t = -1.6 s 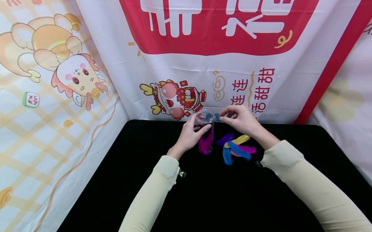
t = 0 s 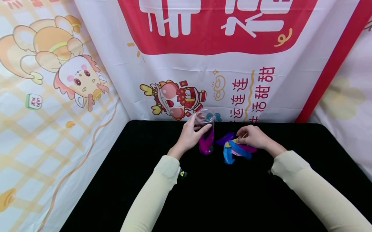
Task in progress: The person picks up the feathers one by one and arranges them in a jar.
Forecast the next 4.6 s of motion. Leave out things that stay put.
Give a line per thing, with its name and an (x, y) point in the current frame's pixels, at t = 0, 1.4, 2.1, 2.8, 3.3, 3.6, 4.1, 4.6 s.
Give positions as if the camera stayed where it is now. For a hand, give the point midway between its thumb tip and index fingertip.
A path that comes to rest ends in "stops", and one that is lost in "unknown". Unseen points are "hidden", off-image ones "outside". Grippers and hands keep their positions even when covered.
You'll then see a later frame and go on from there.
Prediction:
blue feather: (240, 150) (239, 151) (239, 150) (239, 144) (239, 137) (237, 131) (235, 125) (234, 121)
right hand: (234, 139) (232, 146) (232, 146) (234, 138) (238, 133) (235, 127) (235, 119) (235, 115)

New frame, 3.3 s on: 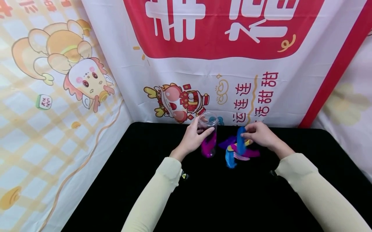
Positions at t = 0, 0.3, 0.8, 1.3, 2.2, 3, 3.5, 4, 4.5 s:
blue feather: (241, 141) (240, 135) (238, 128) (237, 125) (236, 114) (231, 107) (228, 105) (226, 104) (222, 104)
right hand: (240, 136) (238, 130) (238, 122) (238, 119) (237, 108) (231, 101) (230, 99) (229, 97) (225, 97)

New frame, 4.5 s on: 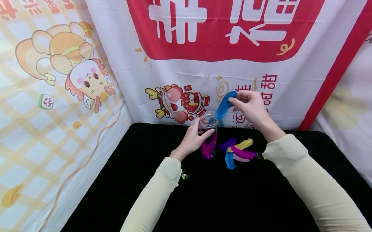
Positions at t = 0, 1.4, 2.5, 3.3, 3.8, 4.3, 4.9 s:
blue feather: (224, 106) (216, 114) (213, 119) (212, 123) (211, 126) (210, 147) (210, 147)
right hand: (226, 99) (217, 108) (213, 113) (211, 117) stops

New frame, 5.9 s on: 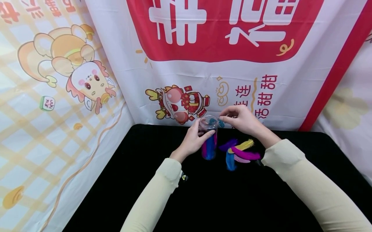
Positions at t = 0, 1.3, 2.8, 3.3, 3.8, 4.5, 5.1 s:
right hand: (217, 118) (224, 124) (230, 133) (230, 136) (233, 139) (234, 143) (234, 146)

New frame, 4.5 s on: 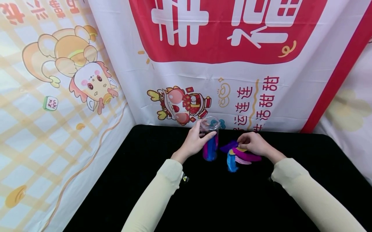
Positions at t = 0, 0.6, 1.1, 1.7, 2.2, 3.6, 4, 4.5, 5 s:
magenta feather: (246, 157) (246, 157) (246, 157) (246, 157) (246, 156) (250, 156) (249, 154) (250, 151) (248, 149)
right hand: (235, 144) (236, 147) (235, 150) (235, 152) (235, 153) (238, 148) (239, 144) (241, 142) (242, 140)

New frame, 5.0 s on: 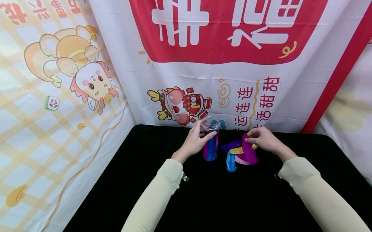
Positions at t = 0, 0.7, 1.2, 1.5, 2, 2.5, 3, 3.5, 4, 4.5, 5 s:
magenta feather: (248, 150) (246, 146) (246, 143) (246, 141) (246, 137) (245, 133) (245, 131) (243, 128) (241, 122) (237, 118) (233, 115)
right hand: (242, 140) (242, 136) (243, 132) (242, 130) (242, 127) (242, 123) (243, 121) (242, 117) (240, 112) (237, 108) (234, 105)

